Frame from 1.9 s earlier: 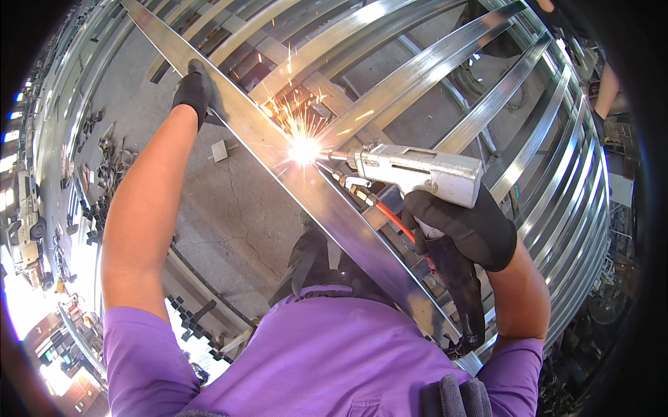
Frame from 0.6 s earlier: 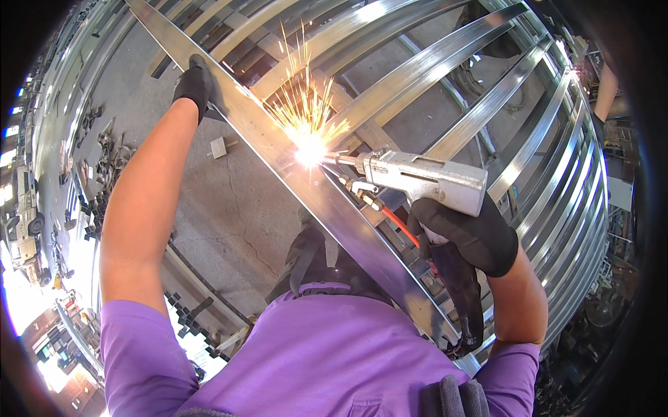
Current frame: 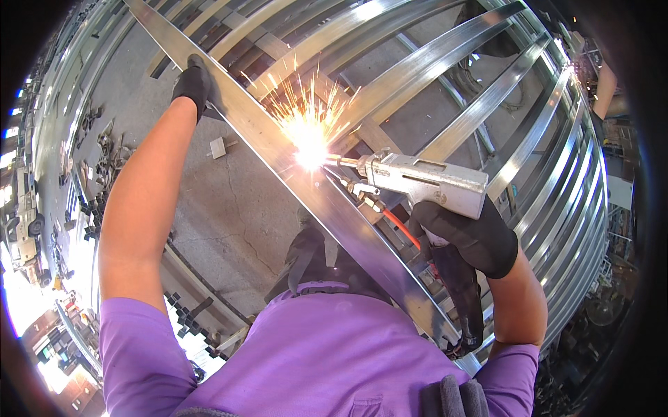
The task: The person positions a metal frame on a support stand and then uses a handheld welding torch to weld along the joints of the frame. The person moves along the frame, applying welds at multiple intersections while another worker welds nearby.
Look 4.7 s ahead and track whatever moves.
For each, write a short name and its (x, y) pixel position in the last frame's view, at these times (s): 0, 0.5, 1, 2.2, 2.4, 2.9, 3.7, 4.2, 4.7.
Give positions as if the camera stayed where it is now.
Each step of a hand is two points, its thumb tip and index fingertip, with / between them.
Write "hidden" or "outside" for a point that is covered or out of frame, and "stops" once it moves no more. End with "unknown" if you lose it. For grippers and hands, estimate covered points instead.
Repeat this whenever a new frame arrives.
silver handheld laser welding torch: (427, 183) (447, 200) (463, 245) (460, 247) (460, 248) (463, 252) (465, 258) (469, 269) (484, 299)
left hand: (193, 51)/(196, 75) (185, 57)/(191, 79) (188, 51)/(192, 72) (188, 50)/(185, 70) (187, 51)/(183, 71) (188, 50)/(186, 71) (187, 49)/(184, 69) (187, 48)/(190, 66) (188, 58)/(179, 76)
right hand: (419, 218)/(407, 189) (440, 235)/(432, 204) (456, 276)/(449, 248) (454, 275)/(445, 252) (454, 279)/(444, 255) (457, 280)/(447, 261) (458, 286)/(448, 266) (461, 297)/(456, 279) (475, 324)/(474, 301)

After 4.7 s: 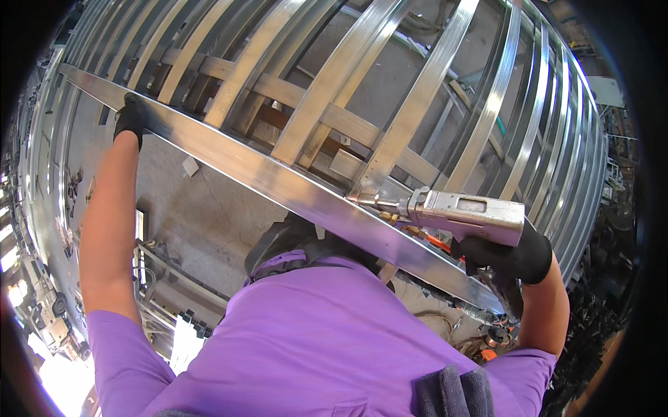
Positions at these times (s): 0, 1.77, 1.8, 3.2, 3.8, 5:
silver handheld laser welding torch: (464, 216) (464, 214) (464, 214) (472, 224) (475, 228) (494, 373)
left hand: (130, 91)/(130, 109) (133, 91)/(134, 104) (134, 91)/(134, 103) (131, 93)/(129, 102) (134, 99)/(123, 103) outside/(435, 409)
right hand: (461, 248)/(454, 222) (464, 247)/(455, 228) (464, 247)/(455, 228) (469, 253)/(461, 227) (473, 257)/(464, 231) (460, 408)/(459, 394)

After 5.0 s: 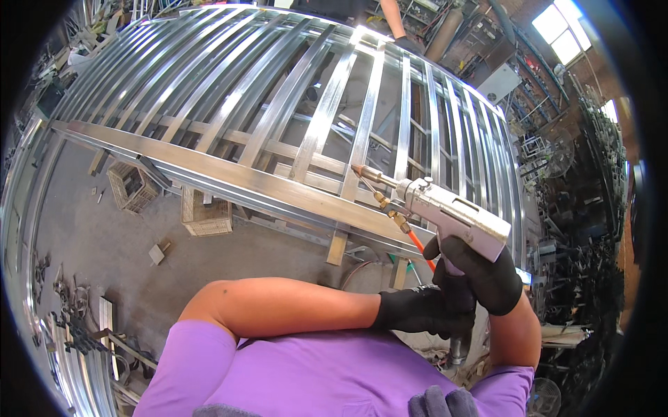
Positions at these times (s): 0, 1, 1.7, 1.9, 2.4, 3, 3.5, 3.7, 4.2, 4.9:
silver handheld laser welding torch: (451, 216) (427, 168) (393, 168) (392, 168) (392, 170) (393, 172) (395, 175) (396, 174) (399, 177) (403, 179)
left hand: (467, 325)/(458, 329) (493, 220)/(494, 238) (462, 197)/(466, 209) (462, 199)/(465, 213) (461, 197)/(464, 209) (464, 200)/(467, 210) (467, 208)/(467, 214) (466, 203)/(469, 213) stops
right hand: (446, 242)/(435, 240) (441, 178)/(427, 173) (406, 169)/(395, 174) (405, 169)/(396, 175) (407, 174)/(396, 173) (409, 177)/(398, 176) (411, 180)/(398, 177) (413, 180)/(399, 176) (415, 181)/(404, 182) (418, 185)/(409, 187)

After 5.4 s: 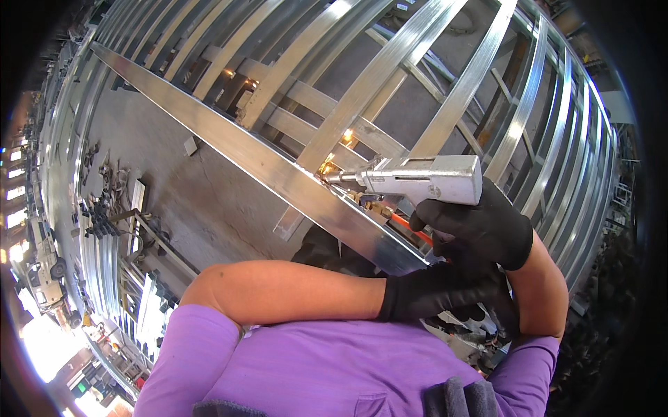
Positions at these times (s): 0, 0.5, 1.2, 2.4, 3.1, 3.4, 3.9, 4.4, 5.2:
silver handheld laser welding torch: (421, 180) (460, 206) (498, 311) (516, 238) (502, 234) (479, 221) (462, 206) (463, 207) (463, 212)
left hand: (491, 292)/(494, 292) (487, 324)/(471, 339) (446, 381)/(436, 378) (529, 322)/(512, 332) (521, 341)/(504, 351) (519, 320)/(511, 331) (517, 303)/(516, 304) stops
right hand: (426, 211)/(414, 192) (463, 250)/(448, 210) (488, 347)/(465, 336) (523, 262)/(502, 267) (503, 268)/(494, 247) (490, 248)/(476, 230) (475, 241)/(461, 229) (474, 251)/(459, 239) (474, 247)/(461, 226)

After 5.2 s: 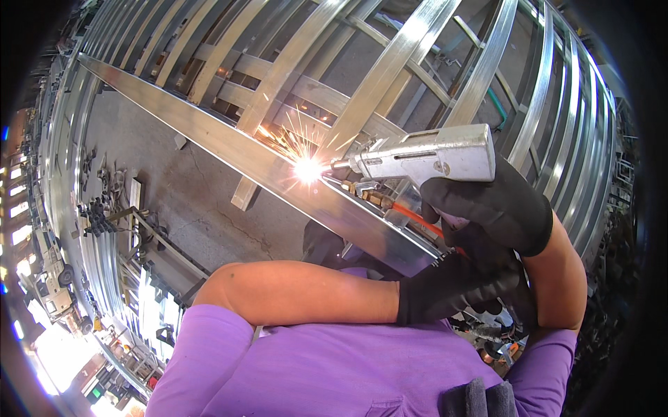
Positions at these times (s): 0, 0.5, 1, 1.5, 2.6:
silver handheld laser welding torch: (423, 158) (426, 162) (431, 166) (436, 171) (468, 187)
left hand: (510, 279)/(509, 280) (513, 282)/(510, 283) (513, 283)/(509, 287) (515, 284)/(510, 291) (513, 314)/(510, 306)
right hand: (431, 193)/(418, 172) (434, 195)/(422, 175) (439, 200)/(428, 185) (444, 208)/(432, 189) (478, 233)/(458, 192)

